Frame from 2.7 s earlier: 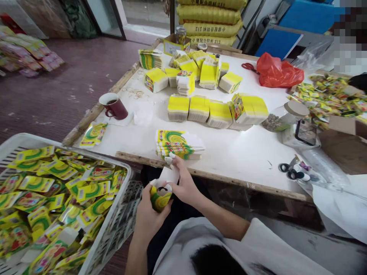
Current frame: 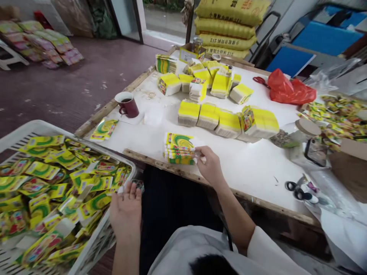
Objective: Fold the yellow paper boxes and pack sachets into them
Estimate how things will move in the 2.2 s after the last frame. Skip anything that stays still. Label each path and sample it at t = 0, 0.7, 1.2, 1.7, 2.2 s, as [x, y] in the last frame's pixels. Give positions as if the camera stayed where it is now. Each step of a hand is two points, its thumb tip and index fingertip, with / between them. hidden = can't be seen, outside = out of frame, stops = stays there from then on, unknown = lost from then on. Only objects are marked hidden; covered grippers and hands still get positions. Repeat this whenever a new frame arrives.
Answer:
yellow paper box: [181, 142] [182, 141] [137, 195] [130, 198] [134, 201]
left hand: [112, 189]/[124, 185] [164, 202]/[165, 203] [122, 209]/[140, 176] [100, 215]/[139, 188] [101, 220]/[132, 188]
right hand: [196, 155]/[192, 151] [192, 149]/[194, 144] [162, 203]/[161, 201] [148, 225]/[151, 221] [152, 218]/[149, 202]

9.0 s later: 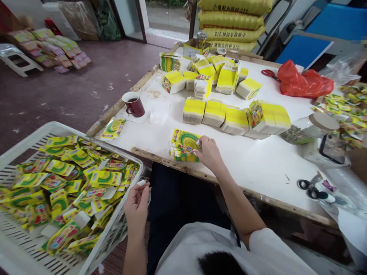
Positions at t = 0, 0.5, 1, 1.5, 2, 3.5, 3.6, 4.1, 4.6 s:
yellow paper box: [186, 141] [165, 166] [147, 202] [153, 226] [168, 262] outside outside [154, 269] [191, 260]
left hand: [148, 188]/[144, 183] [150, 206]/[152, 179] [132, 209]/[152, 185] [138, 230]/[154, 196] [151, 245]/[171, 210] [134, 266]/[154, 237] [138, 265]/[157, 239] [142, 257]/[158, 231] [167, 228]/[175, 205]
right hand: [195, 150]/[197, 145] [184, 176]/[186, 167] [168, 211]/[168, 202] [173, 226]/[176, 221] [186, 244]/[189, 241] [183, 244]/[172, 232] [183, 246]/[169, 237] [175, 255]/[163, 238] [190, 252]/[180, 213]

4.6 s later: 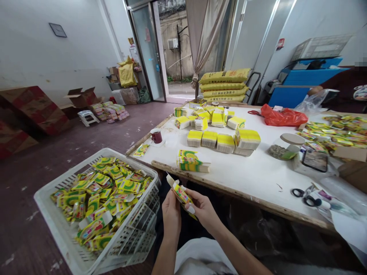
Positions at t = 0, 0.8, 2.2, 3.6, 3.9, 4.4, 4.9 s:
yellow paper box: [182, 197] [179, 199] [187, 193] [190, 192] [188, 189] [181, 188] [174, 181]
left hand: [171, 190]/[178, 186] [169, 192]/[172, 190] [185, 193]/[187, 192] [193, 200]/[187, 184] [189, 198]/[185, 186] [185, 195]/[180, 183] [174, 186]/[165, 176]
right hand: [184, 206]/[180, 190] [183, 206]/[176, 199] [193, 196]/[189, 191] unknown

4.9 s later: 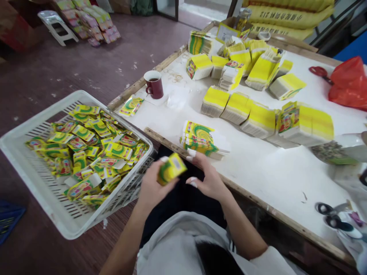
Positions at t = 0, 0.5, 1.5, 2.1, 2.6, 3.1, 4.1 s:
yellow paper box: [201, 133] [200, 133] [198, 130] [199, 132] [199, 134] [191, 135] [143, 162]
left hand: [171, 175]/[160, 160] [183, 181]/[179, 170] unknown
right hand: [189, 175]/[191, 155] [209, 142]/[212, 139] [208, 141]/[207, 133] [207, 141]/[207, 133] [207, 141]/[206, 134] [201, 145]/[206, 138] [157, 187]/[161, 174]

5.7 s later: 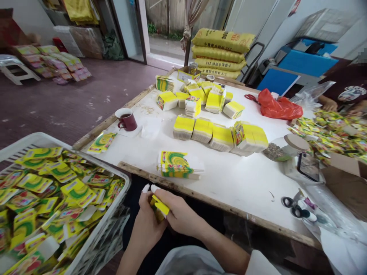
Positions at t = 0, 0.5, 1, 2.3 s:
yellow paper box: [159, 206] [156, 207] [86, 202] [86, 202]
yellow paper box: [177, 160] [177, 160] [177, 160] [138, 215]
left hand: [165, 212]/[153, 191] [164, 216]/[157, 198] [117, 201]/[73, 201] [136, 212]/[151, 200]
right hand: [163, 208]/[150, 192] [169, 213]/[158, 211] [186, 168]/[186, 161] [156, 228]/[161, 216]

